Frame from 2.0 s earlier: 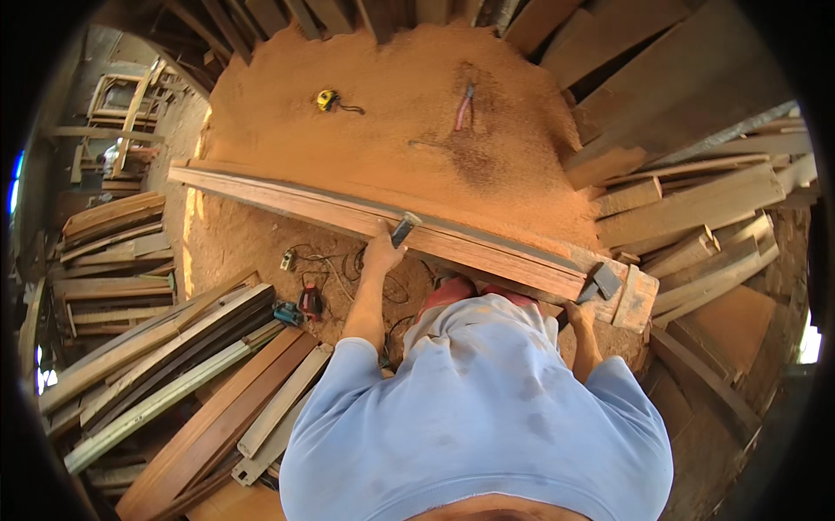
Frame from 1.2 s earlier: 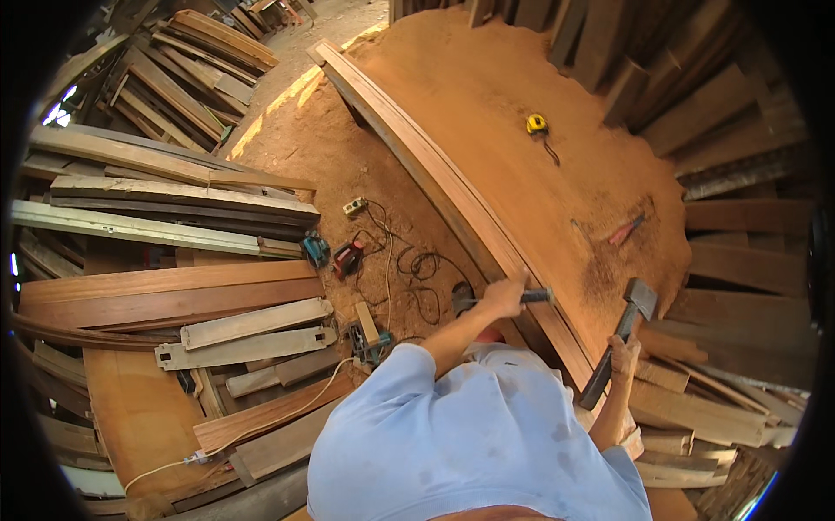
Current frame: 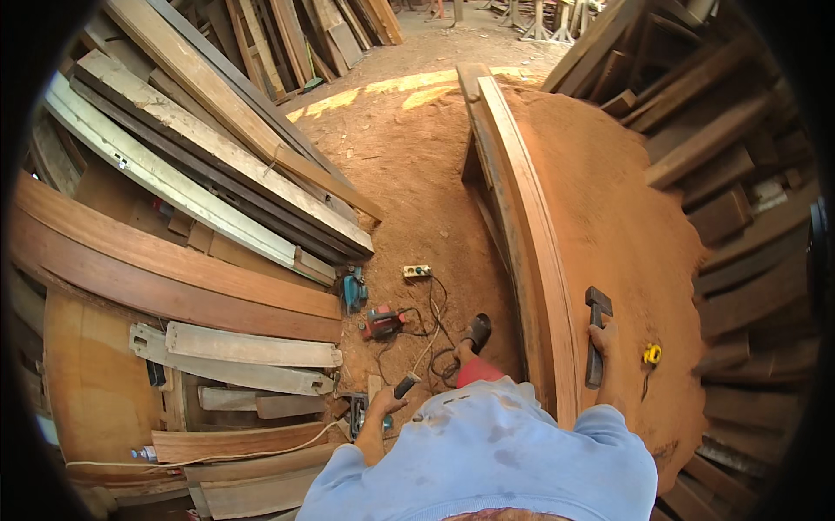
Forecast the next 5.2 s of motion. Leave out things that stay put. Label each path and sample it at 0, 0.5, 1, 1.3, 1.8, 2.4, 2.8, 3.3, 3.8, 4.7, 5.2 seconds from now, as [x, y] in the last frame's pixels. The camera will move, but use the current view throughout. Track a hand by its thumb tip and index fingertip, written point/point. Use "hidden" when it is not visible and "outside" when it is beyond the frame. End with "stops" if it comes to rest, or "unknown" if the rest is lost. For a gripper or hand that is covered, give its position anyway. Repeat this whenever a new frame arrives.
chisel with dark handle: [401, 389] [395, 323] [406, 238] [440, 143] [480, 91] [486, 105] [485, 68] [487, 64] [486, 64] [492, 68] [493, 70]
hatchet with dark handle: [596, 335] [575, 256] [570, 215] [566, 189] [566, 189] [566, 189] [565, 267] [567, 231] [548, 52] [538, 9] [539, 4]
long split wooden plank: [551, 274] [551, 274] [551, 274] [530, 264] [531, 290] [524, 296] [510, 327] stops
left hand: [408, 403]/[399, 396] [408, 327]/[403, 331] [414, 244]/[406, 245] [449, 144]/[443, 146] [487, 94]/[481, 95] [492, 107]/[484, 105] [495, 60]/[492, 59] [500, 59]/[497, 57] [499, 60]/[495, 60] [505, 66]/[503, 65] [506, 69]/[504, 67]
right hand: [592, 332]/[597, 337] [571, 286]/[580, 285] [532, 190]/[551, 184] [505, 166]/[530, 153] [505, 165]/[523, 159] [522, 177]/[533, 183] [559, 282]/[573, 284] [561, 243]/[562, 249] [547, 78]/[552, 82] [540, 18]/[542, 17] [538, 9]/[543, 9]

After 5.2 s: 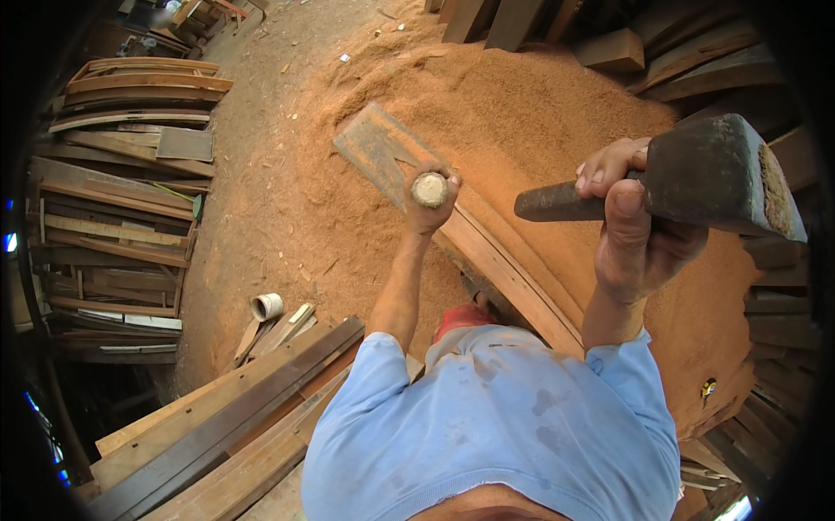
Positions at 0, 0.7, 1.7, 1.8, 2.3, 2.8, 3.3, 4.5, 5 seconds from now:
chisel with dark handle: [429, 193] [430, 195] [436, 200] [436, 202] [451, 201] [438, 188] [463, 198] [469, 161] [459, 186]
hatchet with dark handle: [635, 193] [587, 167] [513, 162] [511, 190] [586, 270] [587, 284] stops
long split wooden plank: [569, 345] [569, 345] [569, 345] [569, 345] [569, 345] [569, 345] [582, 343] [585, 321] [579, 338]
left hand: [454, 177]/[446, 172] [455, 183]/[446, 182] [459, 189]/[447, 180] [462, 192]/[448, 182] [492, 267]/[482, 238] [527, 291]/[541, 263] [520, 294]/[546, 281] [504, 269]/[543, 269] [505, 273]/[536, 272]
right hand: [617, 192]/[624, 157] [498, 176]/[504, 168] [473, 189]/[478, 176] [503, 199]/[508, 190] [574, 251]/[582, 249] [427, 200]/[437, 177] [450, 192]/[464, 197] [457, 156]/[453, 165] [449, 192]/[453, 189]

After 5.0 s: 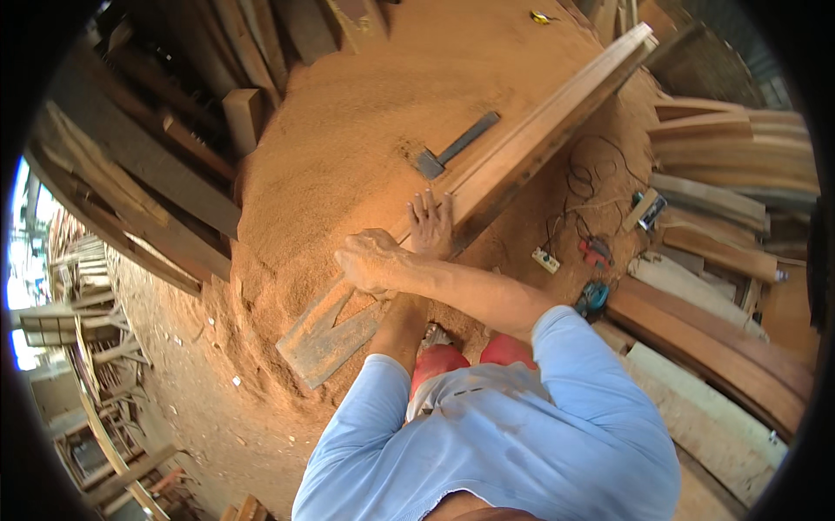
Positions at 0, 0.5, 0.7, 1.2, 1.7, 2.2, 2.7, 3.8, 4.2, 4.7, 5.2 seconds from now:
chisel with dark handle: [365, 260] [375, 261] [393, 281] [391, 248] [394, 246] [408, 242] [407, 245] [451, 188] [442, 199] [446, 213] [457, 229]
long split wooden plank: [515, 154] [519, 155] [512, 160] [502, 164] [498, 166] [506, 163] [504, 167] [522, 148] [518, 149] [513, 154] [512, 158]
left hand: [454, 224]/[451, 192] [454, 223]/[456, 193] [448, 231]/[448, 201] [458, 242]/[464, 220] [370, 266]/[378, 271] [374, 256]/[375, 267] [372, 255]/[372, 266] [365, 259]/[361, 272] [400, 241]/[387, 246] [400, 234]/[392, 246] [396, 235]/[385, 246]
right hand: [368, 266]/[366, 263] [362, 265]/[364, 260] [376, 289]/[375, 283] [384, 250]/[391, 244] [385, 238]/[390, 231] [407, 230]/[411, 228] [409, 234]/[412, 231] [454, 169]/[458, 167] [434, 193]/[442, 190] [440, 209]/[445, 206] [463, 240]/[466, 235]

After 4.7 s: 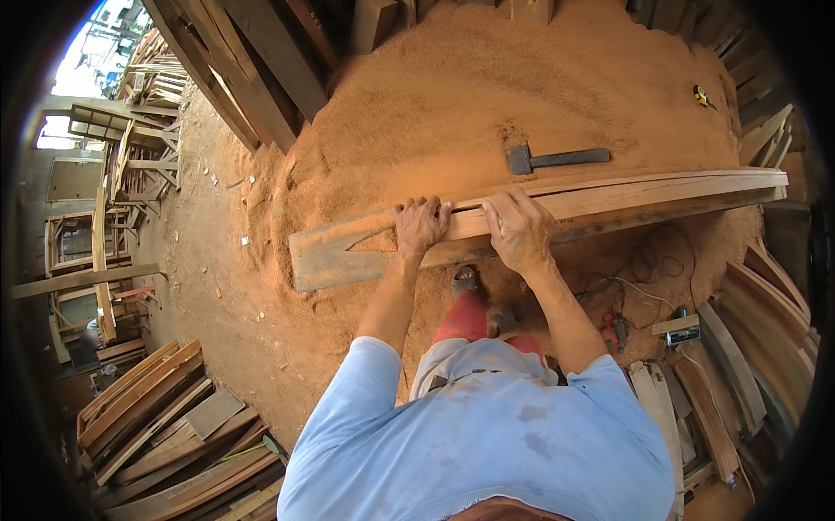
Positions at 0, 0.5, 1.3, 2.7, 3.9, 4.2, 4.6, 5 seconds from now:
chisel with dark handle: [497, 215] [498, 235] [581, 172] [584, 193] [607, 175] [609, 195] [610, 181] [624, 172]
long split wooden plank: [594, 198] [590, 200] [602, 197] [618, 192] [628, 181] [622, 192] [632, 186] [637, 185]
left hand: [448, 205]/[435, 210] [444, 204]/[429, 207] [469, 196]/[454, 196] [477, 191]/[446, 177] [493, 196]/[455, 166] [494, 207]/[453, 172] [494, 199]/[455, 168] [491, 199]/[460, 178]
right hand: [491, 210]/[496, 210] [495, 250]/[500, 248] [580, 160]/[587, 159] [581, 187]/[588, 187] [615, 169]/[617, 172] [620, 195]/[621, 197] [613, 174]/[616, 175] [626, 162]/[630, 170]

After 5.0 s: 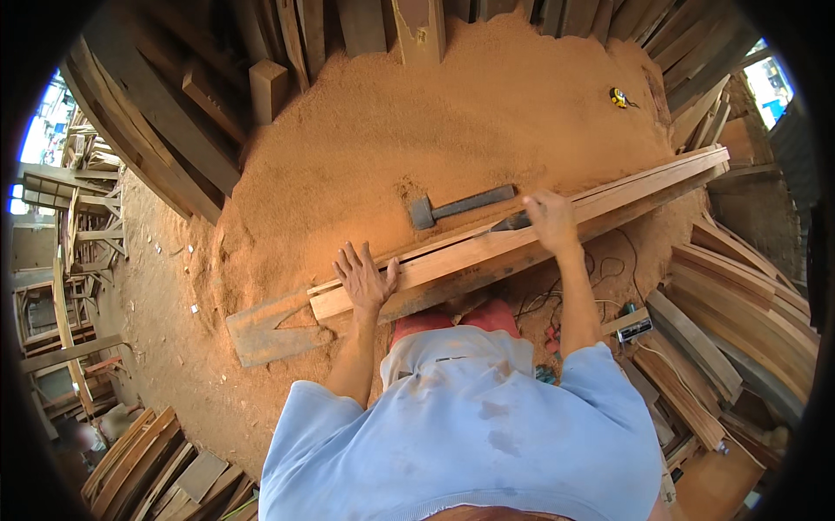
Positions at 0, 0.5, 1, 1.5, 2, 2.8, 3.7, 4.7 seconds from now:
chisel with dark handle: [515, 221] [526, 214] [520, 205] [559, 205] [566, 204] stops
long split wooden plank: [536, 225] [532, 228] [530, 226] [533, 226] [515, 229] [535, 227] [538, 227] [526, 231]
left hand: [392, 264]/[360, 248] [371, 259]/[344, 247] [368, 262]/[345, 251] [370, 261]/[347, 250] [447, 276]/[433, 240] [444, 276]/[434, 242] [448, 275]/[436, 232] [452, 276]/[441, 229]
right hand: [515, 211]/[522, 217] [541, 195]/[540, 196] [539, 191]/[535, 193] [572, 184]/[567, 186] [584, 187]/[583, 192] [586, 202]/[585, 198] [572, 208]/[576, 203] [582, 173]/[600, 159]

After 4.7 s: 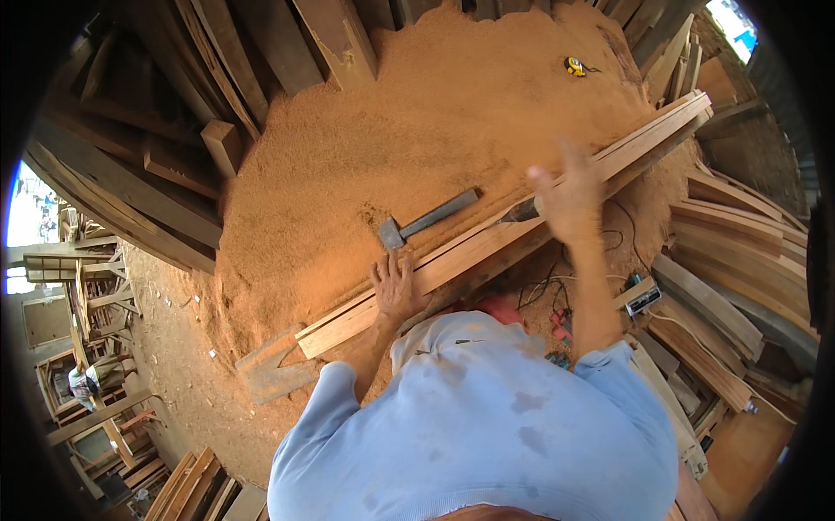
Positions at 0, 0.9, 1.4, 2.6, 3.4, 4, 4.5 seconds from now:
chisel with dark handle: [522, 210] [519, 208] [527, 217] [518, 222] [517, 230] [541, 202] [475, 224]
long split wooden plank: [496, 236] [506, 228] [516, 239] [497, 245] [488, 252] [499, 237] [486, 239]
left hand: [429, 293]/[408, 251] [401, 312]/[398, 273] [409, 292]/[416, 273] [402, 293]/[413, 272] [394, 296]/[406, 279] [410, 286]/[396, 274] [420, 258]/[392, 242]
right hand: [528, 175]/[549, 152] [516, 193]/[521, 195] [533, 205]/[534, 209] [523, 204]/[527, 214] [524, 222]/[527, 231] [566, 171]/[566, 171] [469, 228]/[473, 220]

